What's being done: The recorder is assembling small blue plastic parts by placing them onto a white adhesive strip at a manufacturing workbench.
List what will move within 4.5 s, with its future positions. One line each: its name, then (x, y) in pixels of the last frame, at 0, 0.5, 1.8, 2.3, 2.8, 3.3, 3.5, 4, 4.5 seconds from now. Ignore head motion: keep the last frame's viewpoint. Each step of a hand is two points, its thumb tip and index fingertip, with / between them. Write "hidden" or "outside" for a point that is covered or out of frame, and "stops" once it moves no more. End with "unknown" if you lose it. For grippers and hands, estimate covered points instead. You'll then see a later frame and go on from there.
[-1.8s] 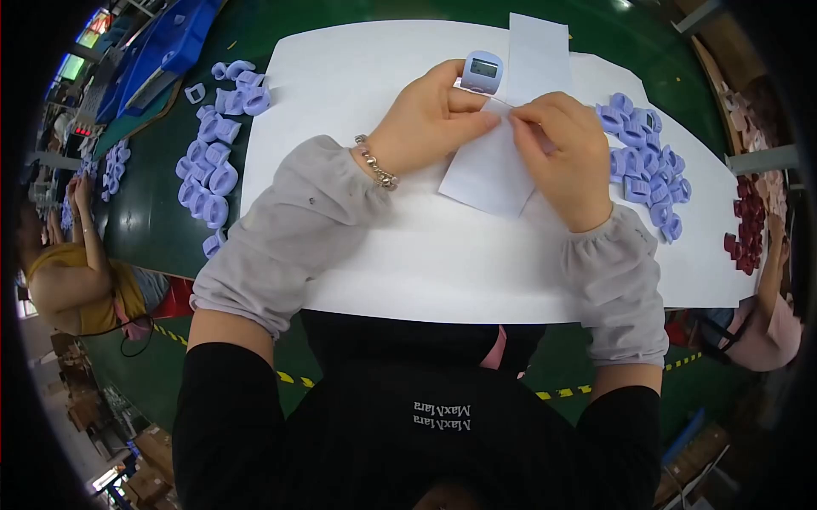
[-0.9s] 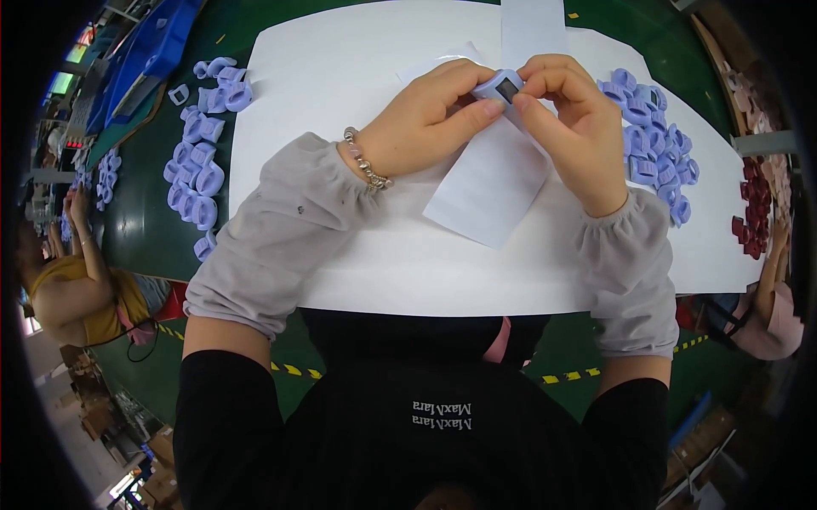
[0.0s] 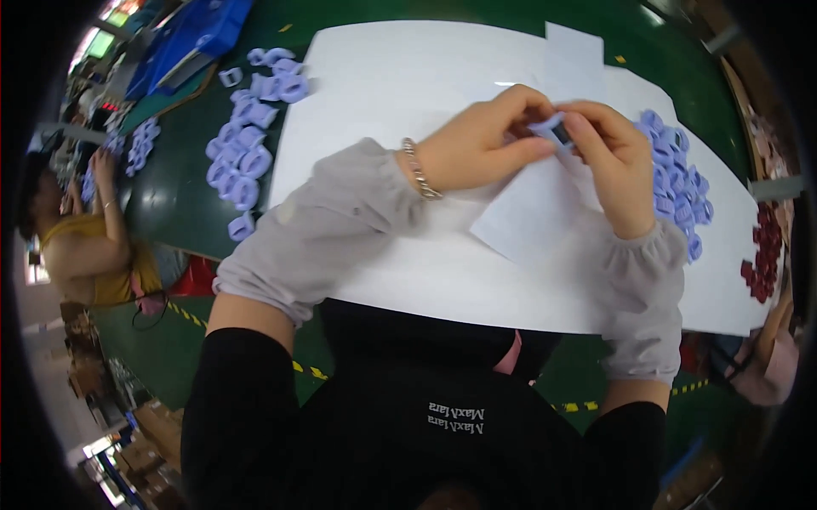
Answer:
blue ring counter with display: (553, 129) (674, 139) hidden hidden hidden hidden hidden hidden hidden
blue ring counter with display: (292, 88) hidden (542, 107) (502, 60) (500, 58) (504, 62) (499, 60) (500, 60) (511, 67)
glossy white film backing strip: (534, 198) (522, 178) (522, 178) (525, 146) (533, 131) (519, 145) (512, 143) (520, 143) (518, 156)
left hand: (544, 153)/(546, 115) (313, 80)/(298, 66) (529, 126)/(544, 121) (519, 93)/(512, 72) (522, 129)/(514, 71) (532, 123)/(517, 75) (529, 116)/(510, 71) (527, 118)/(516, 73) (533, 127)/(527, 83)
right hand: (566, 123)/(557, 109) (662, 127)/(675, 119) (548, 139)/(556, 82) (555, 148)/(555, 139) (563, 133)/(563, 114) (559, 130)/(559, 121) (559, 128)/(561, 115) (565, 125)/(567, 115) (563, 136)/(564, 127)

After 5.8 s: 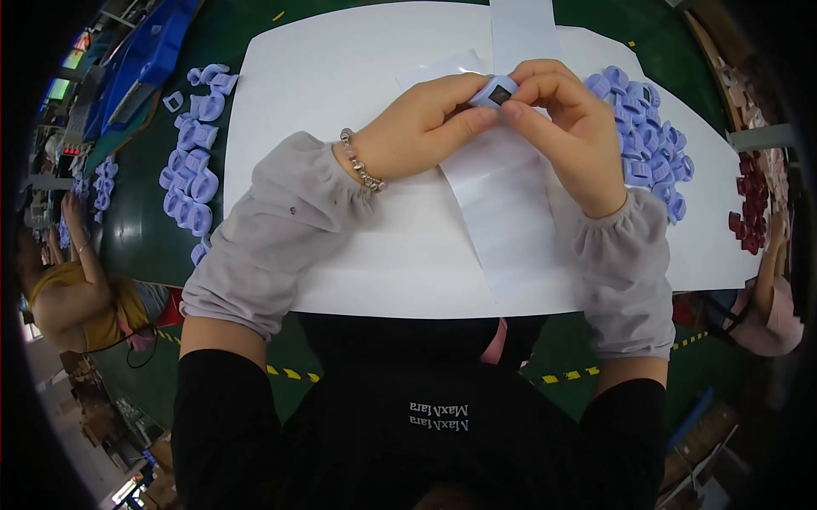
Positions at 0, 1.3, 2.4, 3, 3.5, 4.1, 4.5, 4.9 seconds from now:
blue ring counter with display: (497, 93) (552, 93) hidden hidden hidden hidden hidden hidden
blue ring counter with display: (223, 83) (223, 83) (494, 94) (506, 80) (490, 66) (483, 57) stops
glossy white film backing strip: (498, 185) (498, 185) (498, 185) (498, 185) (484, 159) (485, 134) stops
left hand: (490, 118)/(495, 112) (487, 129)/(483, 87) (489, 98)/(491, 121) (496, 100)/(508, 88) (484, 84)/(495, 75) (478, 71)/(487, 60) (478, 75)/(490, 66) (483, 80)/(492, 66)
right hand: (513, 112)/(516, 106) (543, 102)/(549, 74) (515, 126)/(489, 65) (515, 105)/(507, 57) (512, 157)/(500, 133) (513, 125)/(513, 105) (518, 115)/(519, 98) (519, 116)/(518, 99)

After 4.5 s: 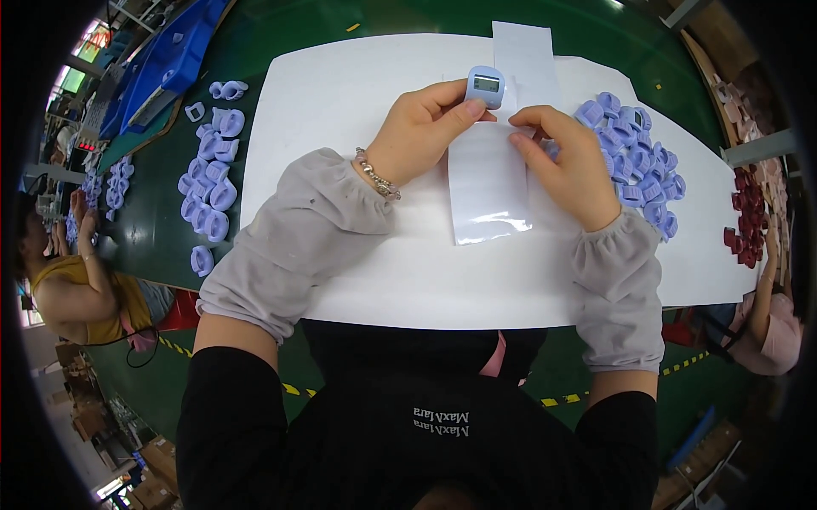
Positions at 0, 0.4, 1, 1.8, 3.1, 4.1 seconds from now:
blue ring counter with display: (485, 87) (488, 88) (482, 82) (493, 92) (510, 120) (570, 118)
glossy white film backing strip: (488, 156) (487, 155) (492, 153) (489, 164) (499, 195) (499, 195)
left hand: (480, 104)/(491, 95) (484, 109)/(493, 96) (491, 117)/(489, 93) (492, 133)/(496, 95) (500, 140)/(510, 119) (488, 137)/(480, 96)
right hand: (517, 141)/(517, 125) (517, 142)/(516, 126) (516, 129)/(510, 110) (517, 137)/(519, 132) (526, 135)/(528, 125) (566, 121)/(574, 106)

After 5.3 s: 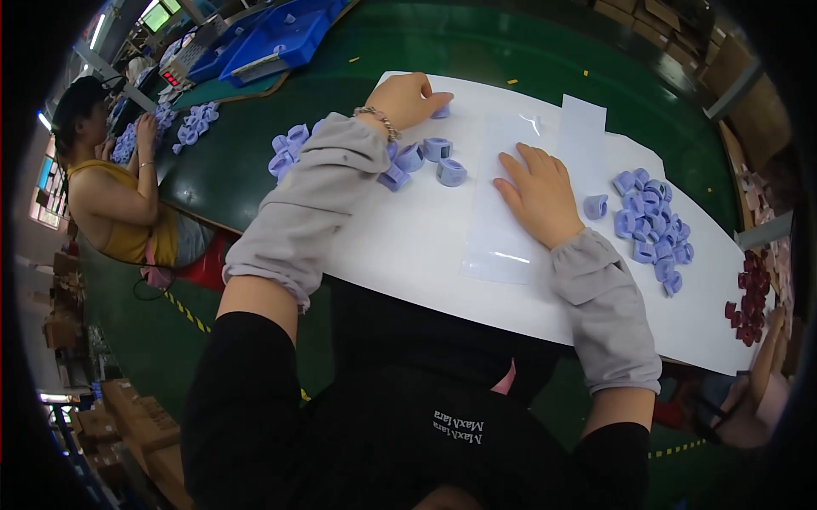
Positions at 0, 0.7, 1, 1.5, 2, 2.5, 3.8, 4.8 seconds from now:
blue ring counter with display: (440, 108) (538, 167) (531, 163) (532, 136) (541, 147) (499, 102) (529, 139) (545, 157)
glossy white film backing strip: (508, 194) (493, 203) (493, 203) (493, 203) (493, 203) (510, 189) (529, 199) (522, 211)
left hand: (443, 103)/(426, 93) (526, 164)/(540, 161) (523, 161)/(532, 155) (527, 143)/(533, 144) (532, 160)/(543, 151) (512, 118)/(512, 116) (529, 149)/(531, 137) (538, 172)/(544, 156)
right hand: (505, 185)/(508, 158) (529, 189)/(534, 148) (527, 181)/(535, 144) (541, 172)/(544, 141) (545, 171)/(550, 137) (529, 195)/(531, 172) (550, 172)/(554, 168) (554, 170)/(556, 166)

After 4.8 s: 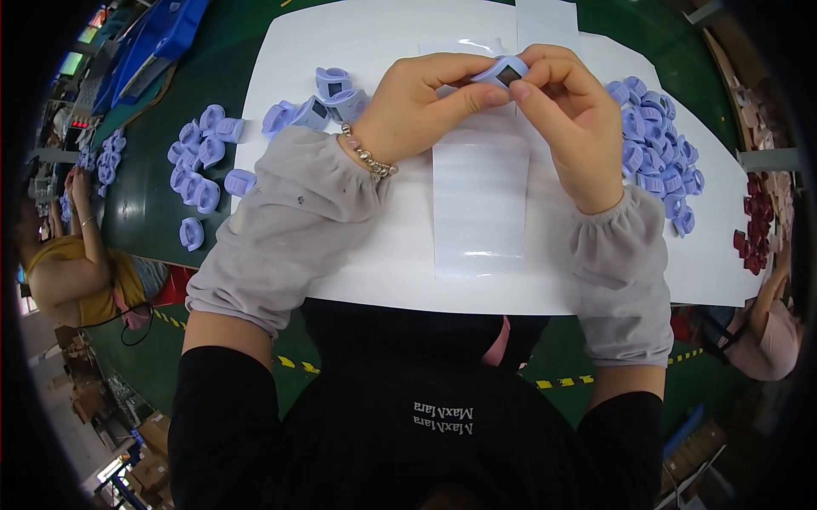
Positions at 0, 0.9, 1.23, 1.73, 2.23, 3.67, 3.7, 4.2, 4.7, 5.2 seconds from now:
blue ring counter with display: (504, 73) (572, 85) hidden hidden hidden hidden hidden hidden hidden hidden
blue ring counter with display: (351, 105) (354, 99) (355, 98) (453, 115) (497, 62) (500, 70) (501, 70) (503, 74) (466, 38) (482, 82)
left hand: (497, 96)/(503, 72) (478, 91)/(455, 75) (361, 90)/(348, 73) (447, 48)/(451, 37) (488, 82)/(490, 63) (488, 90)/(504, 75) (488, 89)/(505, 76) (486, 89)/(507, 83) (483, 92)/(465, 51) (472, 142)/(471, 88)
right hand: (521, 92)/(523, 84) (565, 81)/(566, 68) (572, 76)/(578, 42) (483, 122)/(460, 91) (506, 89)/(503, 77) (502, 103)/(501, 51) (502, 103)/(501, 52) (499, 109)/(500, 58) (523, 146)/(516, 112) (513, 143)/(507, 112)

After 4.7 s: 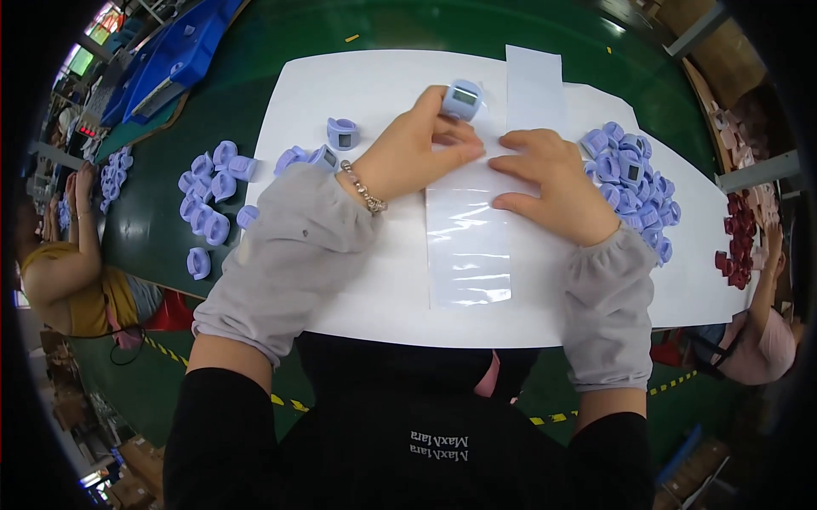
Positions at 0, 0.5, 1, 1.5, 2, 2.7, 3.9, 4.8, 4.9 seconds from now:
blue ring counter with display: (462, 99) (474, 139) (469, 127) (465, 119) (491, 141) (491, 142) (537, 126) hidden hidden
blue ring counter with display: (342, 134) (342, 134) (342, 134) (342, 134) (342, 134) (342, 134) hidden (482, 139) (485, 140)
left hand: (475, 148)/(460, 108) (464, 194)/(465, 143) (471, 169)/(456, 134) (470, 159)/(461, 128) (476, 157)/(486, 141) (475, 159)/(484, 144) (427, 147)/(417, 120) (481, 151)/(497, 148) (480, 153)/(495, 146)
right hand: (510, 196)/(504, 165) (501, 193)/(496, 165) (506, 175)/(500, 164) (503, 177)/(502, 167) (507, 163)/(509, 155) (505, 159)/(510, 153) (559, 129)/(532, 116) (492, 167)/(486, 118) (494, 167)/(487, 118)

